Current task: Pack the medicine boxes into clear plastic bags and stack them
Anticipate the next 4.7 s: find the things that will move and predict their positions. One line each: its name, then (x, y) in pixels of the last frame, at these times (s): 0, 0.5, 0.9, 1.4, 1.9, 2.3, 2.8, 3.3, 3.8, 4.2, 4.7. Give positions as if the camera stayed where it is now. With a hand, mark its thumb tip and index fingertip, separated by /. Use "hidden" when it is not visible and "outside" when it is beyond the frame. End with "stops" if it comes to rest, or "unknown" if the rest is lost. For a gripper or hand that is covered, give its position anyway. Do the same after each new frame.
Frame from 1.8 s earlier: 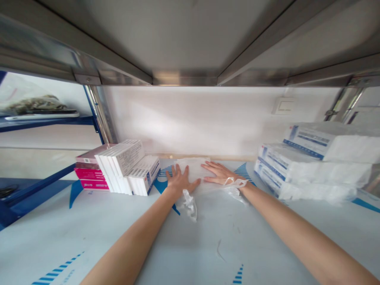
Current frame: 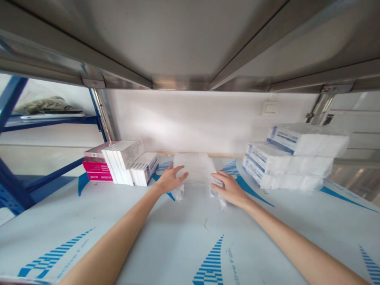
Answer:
clear plastic bag: (262, 158) (262, 158) (262, 158) (259, 155) (248, 157) (218, 169) (218, 171) (214, 176) (215, 176) (214, 177) (213, 182)
bundle of white and blue medicine boxes: (262, 158) (262, 158) (262, 158) (259, 155) (248, 157) (218, 169) (218, 171) (214, 176) (215, 176) (214, 177) (213, 182)
left hand: (185, 172)/(183, 167) (210, 192)/(207, 186) (215, 200)/(212, 199) (216, 202)/(218, 202) (220, 197)/(228, 187) (208, 190)/(219, 176) (210, 189)/(218, 172) (206, 187)/(213, 167) (205, 187)/(215, 168) (204, 185)/(212, 164) (199, 186)/(211, 164)
right hand: (212, 184)/(211, 174) (223, 173)/(221, 171) (250, 159)/(250, 153) (261, 160)/(258, 151) (254, 163)/(251, 148) (236, 182)/(222, 168) (231, 184)/(222, 169) (230, 187)/(218, 177) (230, 187)/(220, 177) (229, 187)/(221, 177) (230, 190)/(218, 188)

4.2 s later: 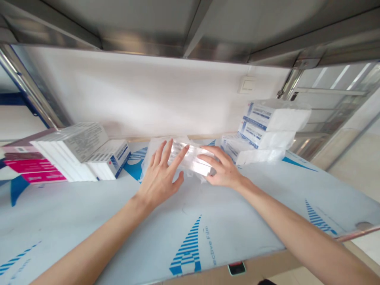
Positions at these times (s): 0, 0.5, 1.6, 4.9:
clear plastic bag: (191, 159) (189, 168) (191, 194) (194, 197)
bundle of white and blue medicine boxes: (191, 159) (189, 167) (191, 196) (190, 190)
left hand: (180, 168)/(187, 146) (176, 170)/(187, 145) (179, 208)/(178, 180) (168, 208)/(166, 181)
right hand: (206, 167)/(197, 158) (207, 170)/(194, 170) (200, 184)/(191, 170) unknown

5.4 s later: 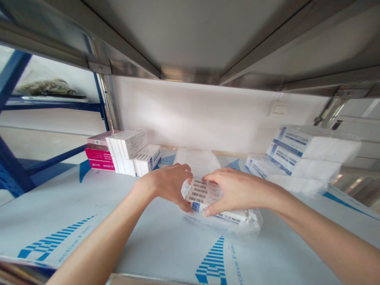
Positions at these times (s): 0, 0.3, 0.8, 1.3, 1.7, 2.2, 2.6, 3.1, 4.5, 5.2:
clear plastic bag: (227, 212) (207, 203) (176, 189) (176, 189) (176, 189) (176, 189) (176, 189) (238, 201) (228, 199) (208, 183)
bundle of white and blue medicine boxes: (217, 200) (216, 199) (192, 132) (153, 144) (144, 146) (145, 146) stops
right hand: (205, 216)/(205, 195) (216, 201)/(210, 178) (191, 113)/(191, 120) (143, 128)/(152, 131) (134, 133)/(148, 135) (135, 130)/(142, 132) (149, 124)/(150, 122) (212, 190)/(199, 164) (261, 159)/(264, 155) (224, 183)/(224, 185)

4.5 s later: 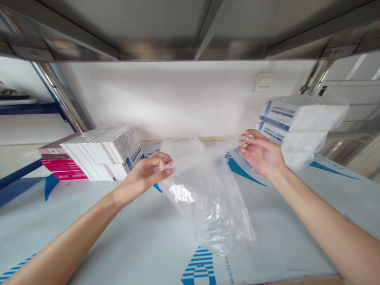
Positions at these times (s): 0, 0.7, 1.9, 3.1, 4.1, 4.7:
clear plastic bag: (208, 194) (188, 177) (193, 169) (180, 158) (199, 185) (201, 177)
left hand: (173, 169)/(160, 176) (169, 155)/(168, 149) (177, 172)/(178, 159) (142, 152)/(144, 143) (173, 162)/(167, 151) (176, 169)/(177, 161)
right hand: (246, 139)/(249, 134) (207, 173)/(209, 174) (207, 175)/(211, 165) (224, 157)/(224, 154) (219, 157)/(218, 139) (221, 155)/(218, 147)

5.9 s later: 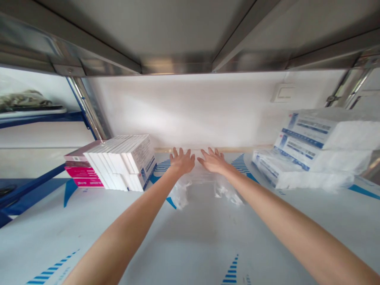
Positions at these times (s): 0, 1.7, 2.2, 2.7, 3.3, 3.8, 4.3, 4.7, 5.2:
clear plastic bag: (315, 129) (315, 129) (315, 129) (315, 129) (315, 129) (315, 123) (297, 129) (238, 154) (226, 174)
bundle of white and blue medicine boxes: (315, 130) (315, 130) (315, 130) (315, 130) (315, 130) (316, 124) (299, 130) (241, 159) (229, 180)
right hand: (197, 158)/(201, 151) (210, 164)/(209, 155) (223, 168)/(217, 158) (290, 161)/(282, 153) (316, 158)/(302, 147) (323, 134)/(328, 118) (311, 140)/(296, 123) (260, 165)/(260, 139) (251, 187)/(246, 157)

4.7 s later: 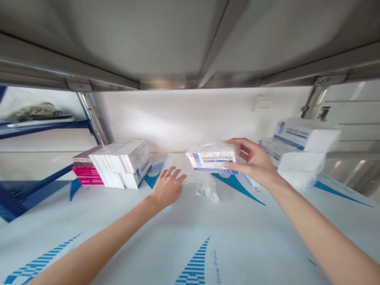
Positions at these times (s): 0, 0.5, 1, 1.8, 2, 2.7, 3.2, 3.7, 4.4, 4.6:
clear plastic bag: (213, 155) (202, 172) (190, 199) (189, 206) (187, 205) (185, 202) (191, 208) (196, 206) (189, 212) (187, 217)
bundle of white and blue medicine boxes: (214, 159) (203, 176) (189, 202) (187, 209) (185, 207) (183, 203) (183, 203) (190, 201) (187, 200) (192, 195)
right hand: (224, 163)/(225, 143) (215, 179)/(215, 157) (202, 214)/(198, 185) (199, 203)/(188, 191) (199, 204)/(192, 202) (200, 213)/(209, 210) (202, 221)/(218, 226) (214, 214)/(214, 201) (195, 219)/(189, 187) (199, 213)/(194, 182)

